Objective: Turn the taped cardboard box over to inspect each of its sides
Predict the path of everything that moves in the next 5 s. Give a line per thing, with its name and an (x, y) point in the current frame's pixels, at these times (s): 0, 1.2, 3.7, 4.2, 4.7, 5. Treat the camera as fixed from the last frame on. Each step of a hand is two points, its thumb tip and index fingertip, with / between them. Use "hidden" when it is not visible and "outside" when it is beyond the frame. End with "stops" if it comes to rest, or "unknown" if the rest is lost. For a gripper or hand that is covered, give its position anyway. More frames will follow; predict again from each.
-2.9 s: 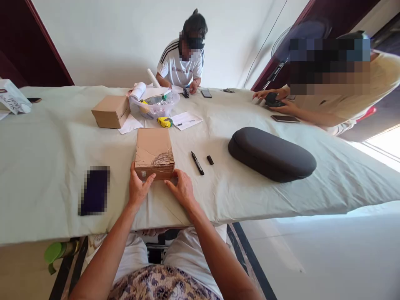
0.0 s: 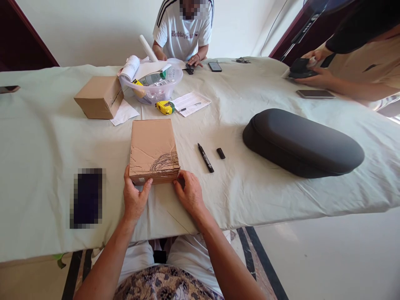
right hand: (177, 182)/(175, 176) (179, 177)/(178, 172) (180, 180)/(175, 178) (181, 182)/(176, 180) (181, 182)/(175, 180) (188, 179)/(182, 176)

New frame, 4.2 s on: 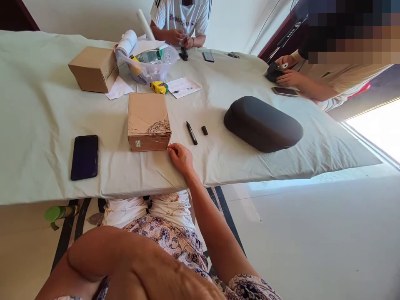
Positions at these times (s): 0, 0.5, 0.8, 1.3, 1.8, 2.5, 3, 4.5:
taped cardboard box with black scribbles: (149, 122) (149, 122) (149, 122) (149, 122) (150, 118) (149, 120) (148, 119) (157, 121)
right hand: (172, 150)/(168, 148) (172, 149)/(167, 148) (178, 144)/(173, 144) (179, 141)/(176, 139) (156, 133)/(163, 129) (162, 145)/(165, 131) (166, 139)/(170, 125) (176, 133)/(175, 142)

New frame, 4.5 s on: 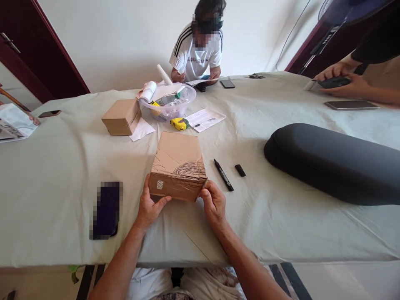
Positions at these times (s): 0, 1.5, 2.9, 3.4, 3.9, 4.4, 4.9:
left hand: (169, 195)/(149, 172) (149, 186)/(145, 175) (141, 180)/(142, 175) (134, 191)/(138, 169) (133, 187)/(143, 173) (142, 187)/(140, 173) (151, 191)/(144, 176)
right hand: (202, 187)/(202, 196) (191, 208)/(195, 186) (215, 182)/(214, 181) (216, 184)/(215, 182) (209, 186)/(211, 179) (209, 189)/(212, 171) (218, 185)/(214, 176)

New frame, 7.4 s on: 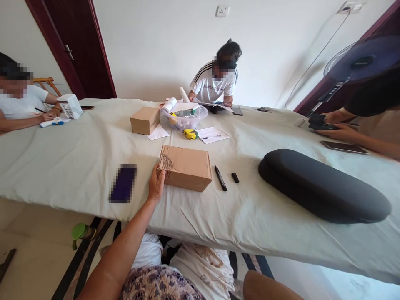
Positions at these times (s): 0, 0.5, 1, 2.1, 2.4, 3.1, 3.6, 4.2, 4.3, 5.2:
left hand: (163, 170)/(161, 163) (164, 170)/(161, 163) (174, 169)/(156, 156) (179, 166)/(165, 157) (177, 168)/(164, 156) (172, 176)/(177, 168) (186, 187)/(178, 168) (169, 182)/(167, 169) (168, 182)/(168, 171) (160, 168)/(165, 161)

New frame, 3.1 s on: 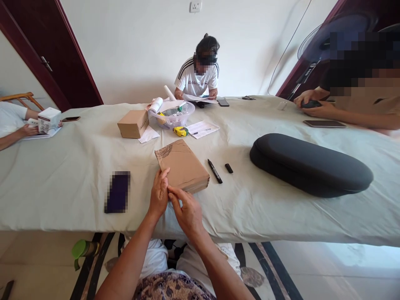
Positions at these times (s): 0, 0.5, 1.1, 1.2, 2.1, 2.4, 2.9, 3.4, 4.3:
taped cardboard box with black scribbles: (182, 167) (182, 168) (179, 165) (181, 164) (175, 160) (179, 169) stops
left hand: (164, 178)/(169, 169) (180, 187)/(170, 169) (163, 185)/(160, 172) (162, 185)/(161, 173) (151, 172)/(157, 164) (153, 176)/(153, 170) (170, 178)/(164, 169) (165, 180)/(160, 169) (166, 184)/(161, 175)
right hand: (172, 194)/(166, 188) (210, 176)/(209, 174) (205, 179)/(203, 175) (202, 180)/(203, 175) (192, 190)/(193, 184) (195, 188)/(196, 181) (193, 187)/(192, 180) (193, 193)/(193, 181) (197, 194)/(196, 184)

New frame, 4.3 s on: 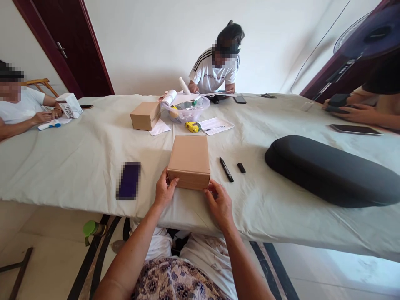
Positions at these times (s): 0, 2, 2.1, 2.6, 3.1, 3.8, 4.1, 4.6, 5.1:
taped cardboard box with black scribbles: (189, 162) (194, 159) (192, 156) (192, 160) (196, 159) (203, 162) (196, 160) (190, 159) (193, 160)
left hand: (177, 177)/(172, 167) (179, 182)/(174, 171) (177, 178)/(174, 168) (168, 167)/(167, 157) (179, 176)/(176, 162) (183, 175)/(172, 163) (180, 173)/(174, 169) (178, 173)/(172, 168) (178, 173)/(171, 166)
right hand: (207, 189)/(207, 179) (204, 177)/(205, 170) (200, 177)/(203, 172) (193, 182)/(189, 173) (189, 174)/(184, 170) (207, 181)/(216, 183) (207, 179)/(214, 181) (207, 178)/(214, 172) (207, 178)/(213, 174)

